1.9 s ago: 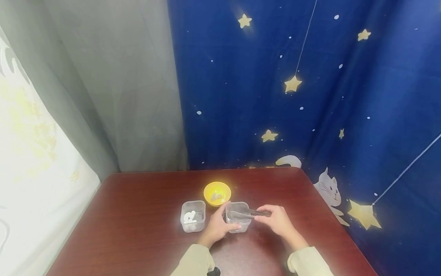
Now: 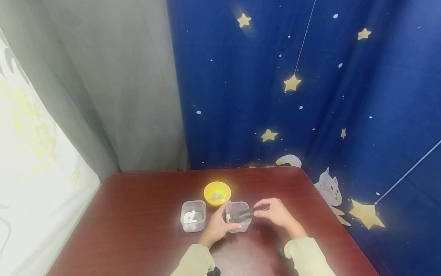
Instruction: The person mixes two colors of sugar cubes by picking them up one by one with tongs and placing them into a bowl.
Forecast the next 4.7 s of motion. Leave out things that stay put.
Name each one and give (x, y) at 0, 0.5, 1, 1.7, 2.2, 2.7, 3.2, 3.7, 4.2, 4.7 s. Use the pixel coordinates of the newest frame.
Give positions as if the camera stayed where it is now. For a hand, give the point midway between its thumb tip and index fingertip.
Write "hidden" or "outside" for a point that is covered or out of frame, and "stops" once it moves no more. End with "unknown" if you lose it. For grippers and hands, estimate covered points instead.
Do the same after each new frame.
metal tongs: (249, 213) (248, 212) (248, 213) (247, 211) (250, 212) (253, 210) (254, 201) (250, 189) (248, 183) (250, 194)
right hand: (250, 211) (250, 212) (250, 210) (247, 213) (252, 215) (256, 213) (257, 205) (255, 194) (252, 187) (253, 197)

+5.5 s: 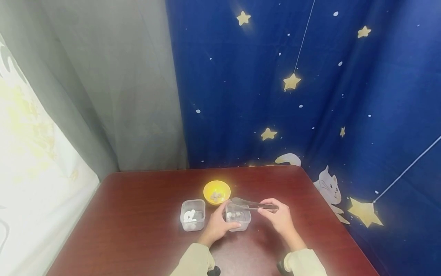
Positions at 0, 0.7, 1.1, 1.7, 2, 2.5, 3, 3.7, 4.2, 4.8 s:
metal tongs: (253, 205) (250, 209) (249, 211) (251, 211) (254, 212) (256, 207) (252, 195) (247, 183) (252, 194) (258, 206)
right hand: (256, 207) (250, 212) (249, 213) (253, 214) (256, 214) (260, 212) (257, 199) (252, 188) (257, 198) (262, 210)

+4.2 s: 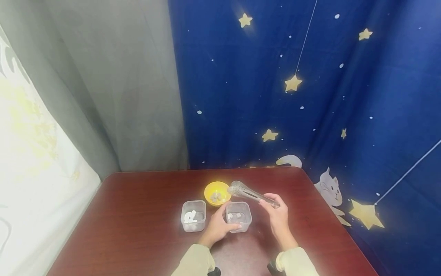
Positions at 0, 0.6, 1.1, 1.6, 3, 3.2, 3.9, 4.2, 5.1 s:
metal tongs: (254, 195) (259, 207) (256, 212) (252, 212) (252, 214) (252, 214) (257, 210) (256, 202) (248, 175)
right hand: (259, 199) (264, 211) (259, 214) (251, 214) (254, 216) (255, 216) (262, 214) (262, 206) (255, 178)

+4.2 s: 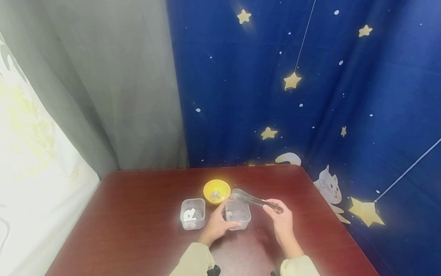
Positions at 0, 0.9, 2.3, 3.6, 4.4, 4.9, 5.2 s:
metal tongs: (256, 200) (247, 173) (250, 189) (251, 209) stops
right hand: (262, 205) (255, 177) (255, 191) (251, 207) stops

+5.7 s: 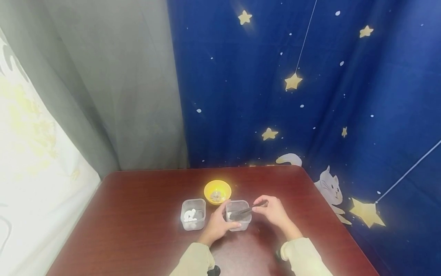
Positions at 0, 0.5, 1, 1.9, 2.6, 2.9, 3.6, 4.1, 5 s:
metal tongs: (249, 209) (250, 208) (256, 208) (254, 190) (246, 172) (245, 178) (252, 196) (254, 205) (251, 210)
right hand: (250, 208) (253, 209) (259, 209) (260, 192) (253, 176) (253, 181) (257, 199) (260, 206) (252, 209)

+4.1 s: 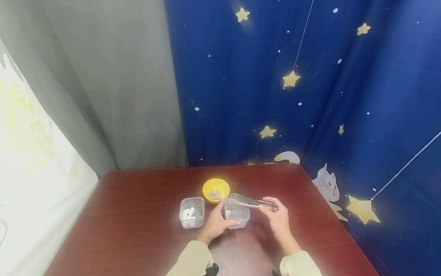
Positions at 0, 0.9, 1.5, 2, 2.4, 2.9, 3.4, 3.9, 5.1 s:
metal tongs: (252, 202) (249, 208) (248, 209) (248, 208) (249, 207) (248, 205) (252, 200) (253, 192) (247, 167)
right hand: (258, 204) (250, 207) (250, 207) (249, 206) (249, 205) (250, 203) (255, 199) (258, 191) (254, 168)

